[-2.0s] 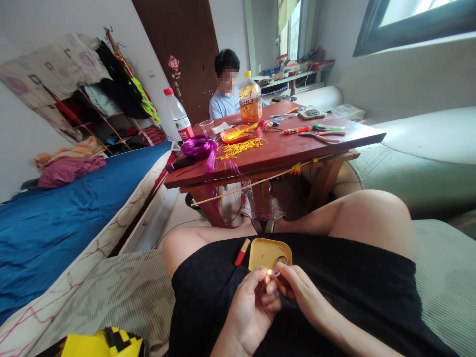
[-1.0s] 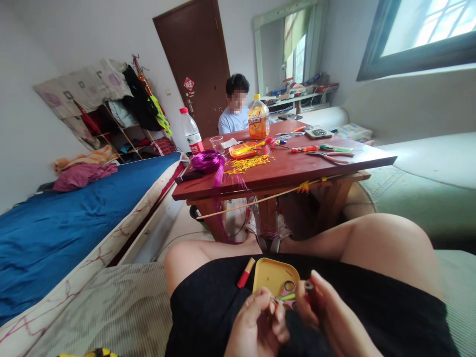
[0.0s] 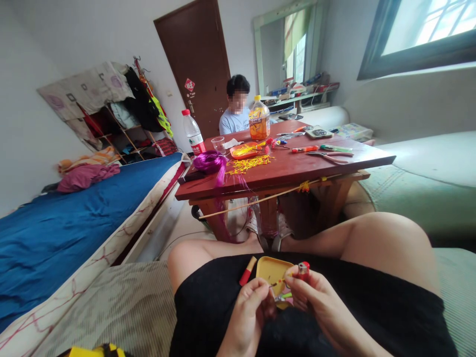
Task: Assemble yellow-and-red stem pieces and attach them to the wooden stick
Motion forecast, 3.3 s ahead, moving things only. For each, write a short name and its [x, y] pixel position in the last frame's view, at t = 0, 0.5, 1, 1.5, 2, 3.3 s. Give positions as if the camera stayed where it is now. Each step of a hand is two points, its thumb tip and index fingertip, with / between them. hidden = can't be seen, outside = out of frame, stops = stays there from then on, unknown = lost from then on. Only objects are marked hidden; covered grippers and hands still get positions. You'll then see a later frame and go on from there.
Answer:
red lighter: [303, 271] [296, 282] [296, 280] [298, 282] [305, 275] [286, 276]
left hand: [268, 281]/[272, 295] [282, 287]/[278, 300] [284, 290]/[280, 301] [286, 288]/[283, 302] [285, 290]/[282, 305] [273, 282]/[271, 291]
right hand: [284, 275]/[288, 286] [276, 291]/[284, 296] [278, 292]/[287, 299] [279, 289]/[290, 298] [284, 277]/[288, 288] [271, 281]/[279, 292]

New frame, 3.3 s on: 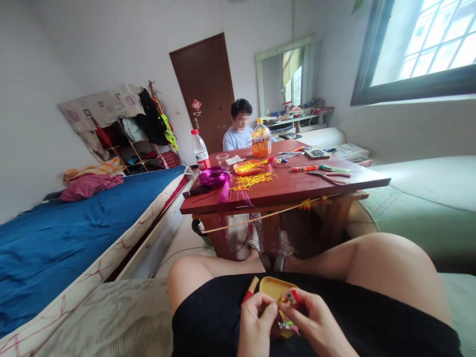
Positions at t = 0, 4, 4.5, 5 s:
red lighter: [292, 297] [314, 224] [308, 236] [312, 222]
left hand: [279, 303]/[277, 313] [293, 208]/[293, 215] [282, 231]/[278, 222] [265, 241]/[268, 236]
right hand: [277, 302]/[286, 314] [303, 229]/[293, 224] [316, 236]/[300, 228] [300, 233]/[286, 222]

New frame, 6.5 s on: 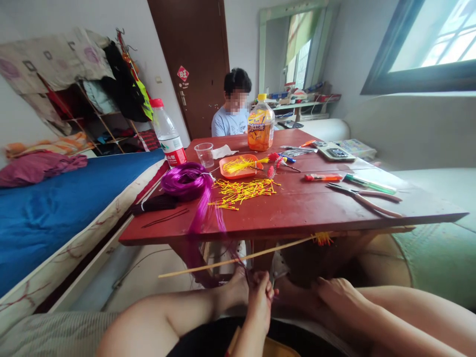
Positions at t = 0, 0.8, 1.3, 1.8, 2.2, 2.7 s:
small bundle of purple threads: [222, 222] [227, 228] [227, 228] [227, 228] [227, 228] [267, 228]
left hand: [272, 271]/[269, 278] [290, 281]/[283, 276] outside/[251, 343] [194, 300]/[195, 285] [269, 320]/[252, 277] [234, 286]/[245, 272]
right hand: [328, 300]/[321, 299] [332, 311]/[303, 294] unknown

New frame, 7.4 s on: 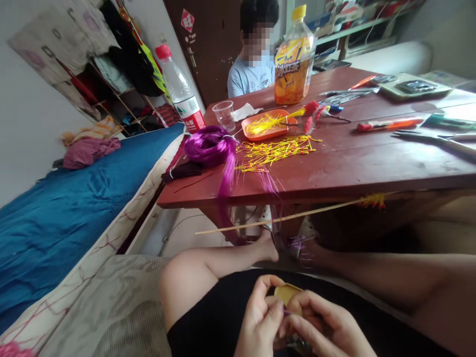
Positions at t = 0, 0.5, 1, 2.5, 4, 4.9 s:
left hand: [284, 296]/[284, 288] [286, 296]/[287, 306] [283, 296]/[283, 313] [284, 297]/[287, 318] unknown

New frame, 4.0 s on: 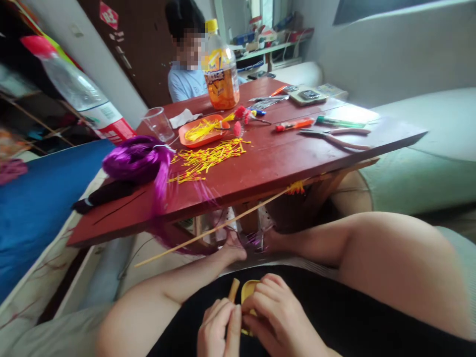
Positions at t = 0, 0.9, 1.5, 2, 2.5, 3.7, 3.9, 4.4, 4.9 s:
red lighter: [268, 330] [268, 330] [268, 330] hidden hidden [264, 320] [254, 322] [259, 327] [257, 332]
thin dark wire stem: hidden [246, 327] [245, 356] [246, 355] [245, 352] [230, 340] [235, 341] [244, 345] [242, 347]
right hand: [247, 308]/[246, 319] [258, 323]/[253, 316] unknown

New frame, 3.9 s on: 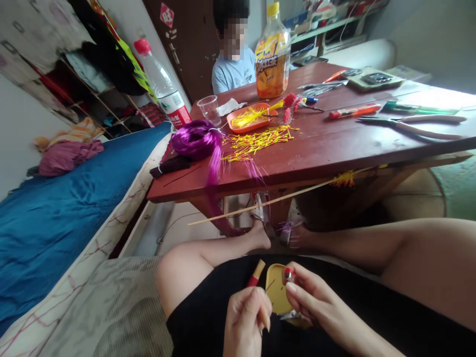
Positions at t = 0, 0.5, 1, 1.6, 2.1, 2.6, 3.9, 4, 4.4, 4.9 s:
red lighter: [289, 275] [291, 282] [288, 286] [289, 287] [289, 281] [281, 284] stops
yellow-and-red stem piece: hidden hidden hidden hidden hidden hidden [308, 212] [287, 292] [294, 278] hidden
thin dark wire stem: [269, 287] [277, 291] [276, 292] [276, 292] [256, 302] [256, 315] [260, 305] [261, 303] [282, 288] [287, 282]
left hand: [255, 287]/[260, 331] [264, 289]/[266, 332] [265, 289]/[264, 333] [261, 289]/[265, 334] [252, 283]/[255, 323] [254, 282]/[256, 323] [250, 269]/[256, 309] [252, 268]/[260, 309] [264, 272]/[277, 274] [289, 291]/[289, 304]
right hand: [284, 279]/[287, 293] [287, 266]/[295, 301] [286, 270]/[292, 299] [285, 272]/[291, 301] [295, 283]/[289, 283] [302, 263]/[297, 270] [308, 210]/[300, 222] [292, 283]/[291, 298] [306, 286]/[291, 286] [325, 291]/[301, 294]

